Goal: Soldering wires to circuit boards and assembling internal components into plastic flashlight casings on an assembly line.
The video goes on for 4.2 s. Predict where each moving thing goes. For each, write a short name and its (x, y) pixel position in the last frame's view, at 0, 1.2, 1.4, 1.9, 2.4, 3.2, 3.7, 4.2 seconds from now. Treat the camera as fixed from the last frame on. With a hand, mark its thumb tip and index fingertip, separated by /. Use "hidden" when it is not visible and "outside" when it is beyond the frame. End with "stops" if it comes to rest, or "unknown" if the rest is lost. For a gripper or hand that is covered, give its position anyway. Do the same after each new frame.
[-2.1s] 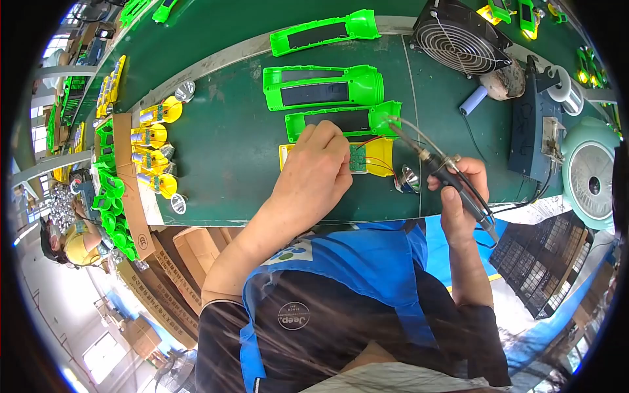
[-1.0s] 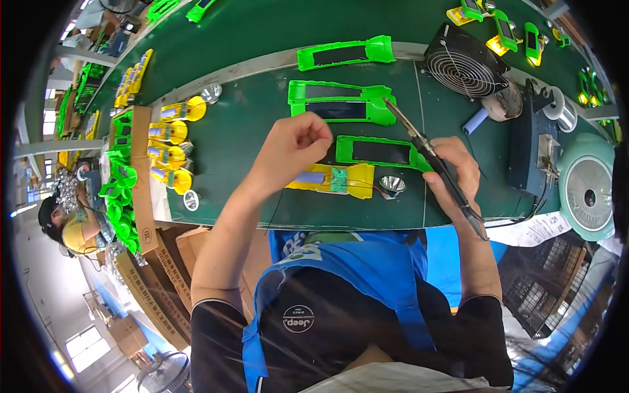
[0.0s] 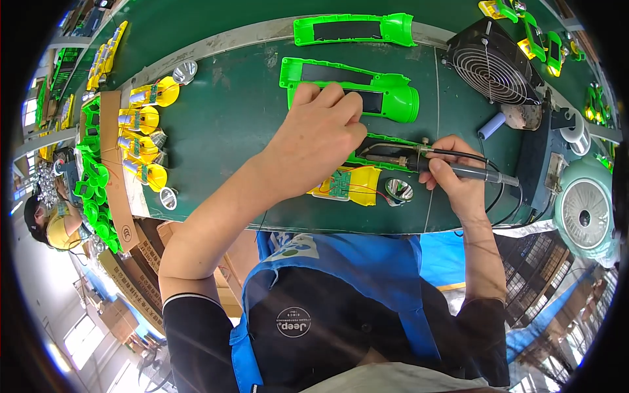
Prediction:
soldering iron: (444, 168) (469, 175) (474, 173) (444, 151) (473, 172) (481, 172) (457, 192) (470, 176)
green flashlight casing with solar panel: (387, 153) (387, 153) (387, 153) (379, 153) (378, 156) (382, 159) (389, 159) (373, 152)
left hand: (345, 145)/(344, 144) (344, 145)/(346, 143) (350, 161)/(355, 154) (380, 167)/(389, 161) (373, 157)/(374, 159) (372, 160)/(373, 159) (377, 159)/(377, 159) (279, 199)/(276, 186)
right hand: (429, 159)/(429, 154) (477, 174)/(471, 161) (482, 175)/(475, 159) (454, 152)/(446, 135) (460, 164)/(459, 159) (489, 183)/(485, 163) (449, 206)/(461, 179) (474, 184)/(476, 161)

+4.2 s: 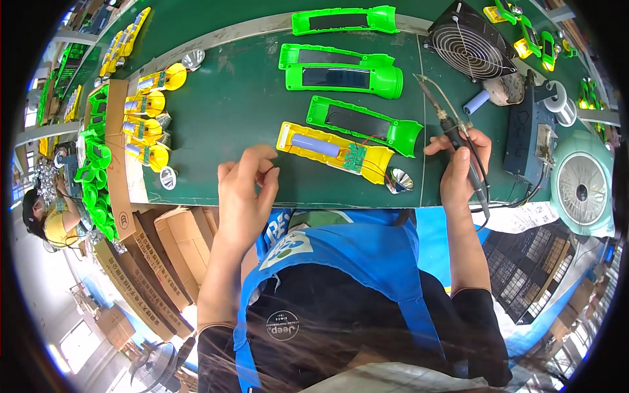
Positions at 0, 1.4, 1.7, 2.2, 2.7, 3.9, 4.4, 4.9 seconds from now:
soldering iron: (459, 144) (441, 170) (446, 164) (456, 110) (434, 124) (395, 111) (470, 129) (457, 167)
yellow flashlight casing with circuit board: (334, 153) (354, 164) (355, 161) (344, 157) (322, 187) outside stops
green flashlight casing with solar panel: (362, 124) (362, 124) (362, 124) (362, 124) (308, 165) outside stops
green flashlight casing with solar panel: (342, 79) (342, 79) (342, 79) (349, 79) (355, 102) (331, 99) (333, 85) (333, 85)
yellow flashlight casing with circuit board: (138, 31) (138, 31) (138, 31) (138, 31) (138, 31) (146, 10) (262, 163) (347, 122)
left hand: (275, 173)/(272, 157) (336, 165)/(341, 163) (336, 162)/(340, 160) (336, 124)/(340, 104) (280, 196)/(272, 177) (153, 25)/(153, 4) (283, 181)/(279, 143) (332, 140)/(341, 128)
right hand: (462, 149)/(463, 132) (422, 167)/(424, 159) (443, 157)/(437, 151) (421, 98)/(451, 72) (413, 114)/(439, 97) (380, 128)/(390, 102) (473, 145)/(469, 118) (477, 172)/(465, 164)

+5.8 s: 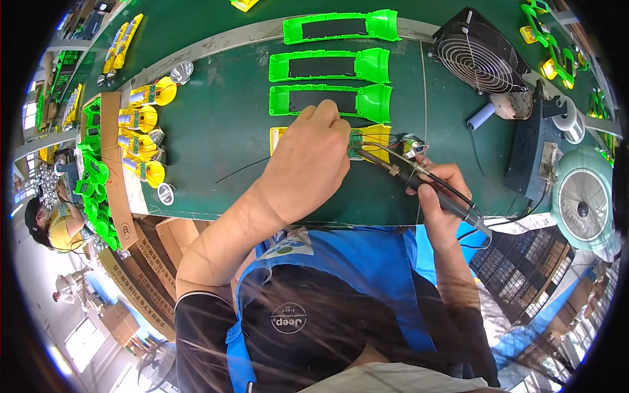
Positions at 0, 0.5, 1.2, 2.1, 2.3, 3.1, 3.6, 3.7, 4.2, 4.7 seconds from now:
soldering iron: (430, 191) (427, 191) (443, 172) (413, 131) (427, 140) (417, 126) (417, 125) (415, 126) (410, 128) (445, 135)
green flashlight casing with solar panel: (329, 100) (329, 100) (329, 100) (344, 110) (359, 121) (360, 130) stops
yellow flashlight casing with circuit board: (349, 143) (349, 144) (351, 144) (301, 160) stops
left hand: (337, 145)/(337, 142) (335, 147)/(336, 141) (337, 147)/(337, 140) (307, 127)/(308, 125) (294, 123)/(293, 122) (312, 121)/(310, 119) stops
right hand: (418, 183)/(424, 174) (416, 189)/(423, 178) (431, 176)/(445, 158) (386, 123)/(397, 103) (412, 146)/(428, 126) (407, 117)/(406, 115) (407, 118)/(405, 116) (405, 118)/(403, 117) (397, 121)/(397, 119) (445, 128)/(438, 120)

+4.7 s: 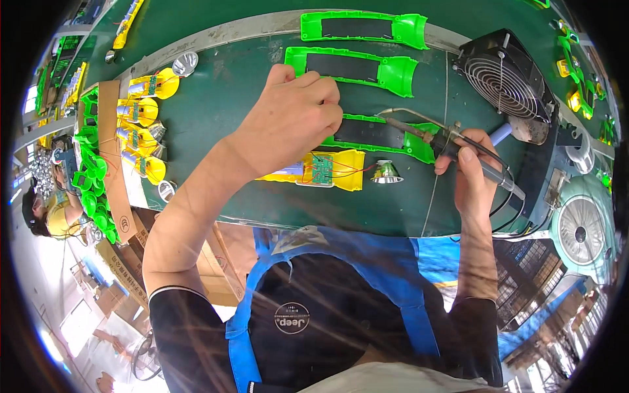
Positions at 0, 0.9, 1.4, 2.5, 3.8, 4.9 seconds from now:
soldering iron: (462, 154) (469, 162) (473, 167) (424, 139) (452, 165) (458, 169)
green flashlight casing with solar panel: (375, 135) (375, 135) (375, 135) (361, 143) (365, 148) (352, 134)
left hand: (324, 124)/(323, 128) (328, 126)/(326, 129) (325, 140)/(331, 137) (358, 145)/(353, 147) (355, 149)/(354, 151) (361, 152)/(358, 148)

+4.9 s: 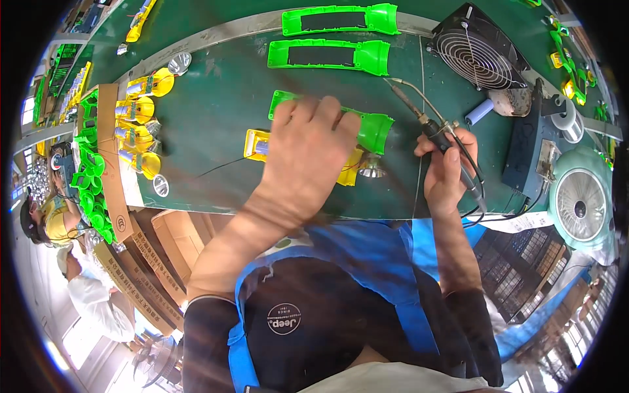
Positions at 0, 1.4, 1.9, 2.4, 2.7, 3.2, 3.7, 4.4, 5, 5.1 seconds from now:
soldering iron: (444, 145) (417, 167) (428, 166) (410, 88) (399, 83) (428, 117) (403, 102) (434, 153) (445, 160) (443, 158)
green flashlight casing with solar panel: (339, 120) (334, 116) (334, 116) (336, 130) (313, 150) outside outside stops
green flashlight casing with solar panel: (327, 56) (327, 56) (327, 56) (335, 60) (338, 60) (369, 99) (366, 97) (331, 67) stops
yellow flashlight casing with circuit board: (334, 165) (327, 161) (327, 159) (313, 160) (317, 175) outside outside stops
yellow flashlight casing with circuit board: (141, 20) (141, 20) (141, 20) (141, 20) (141, 20) (141, 20) (141, 20) (289, 133) (321, 131) (319, 130)
left hand: (346, 132)/(343, 127) (309, 160)/(310, 160) (310, 156)/(310, 157) (303, 115)/(306, 97) (267, 181)/(265, 153) (237, 6)/outside (167, 4)/outside (269, 151)/(258, 105) (310, 158)/(321, 151) (311, 161)/(321, 153)
right hand: (453, 150)/(448, 132) (399, 163)/(400, 156) (424, 162)/(424, 151) (388, 84)/(404, 59) (381, 80)/(387, 55) (413, 112)/(425, 93) (391, 132)/(405, 114) (396, 144)/(417, 112) (452, 158)/(445, 147) (452, 156)/(445, 146)

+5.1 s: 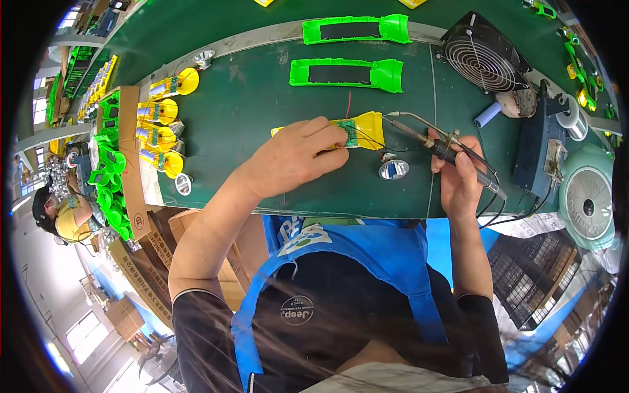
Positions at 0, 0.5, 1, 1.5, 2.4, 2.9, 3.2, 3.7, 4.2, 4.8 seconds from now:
soldering iron: (452, 157) (430, 172) (426, 175) (436, 164) (444, 163) (427, 94) (417, 120) (455, 145) (447, 145) (449, 147)
green flashlight casing with solar panel: (345, 74) (345, 74) (345, 74) (345, 74) (345, 74) (346, 76) (370, 102) (395, 133) stops
yellow flashlight casing with circuit board: (337, 133) (336, 134) (338, 135) (340, 136) (357, 130) (343, 130) (336, 141) (325, 158) stops
left hand: (329, 164)/(339, 155) (333, 142)/(331, 139) (334, 140)/(331, 137) (333, 142)/(334, 133) (356, 126)/(359, 123) (366, 116)/(370, 108) (323, 122)/(322, 120) (358, 119)/(358, 117) stops
right hand: (460, 154)/(454, 146) (418, 166)/(425, 161) (412, 168)/(422, 162) (436, 161)/(437, 150) (430, 158)/(440, 139) (395, 86)/(411, 61) (399, 112)/(407, 93) (456, 138)/(451, 135) (439, 133)/(439, 133) (443, 139)/(442, 137)

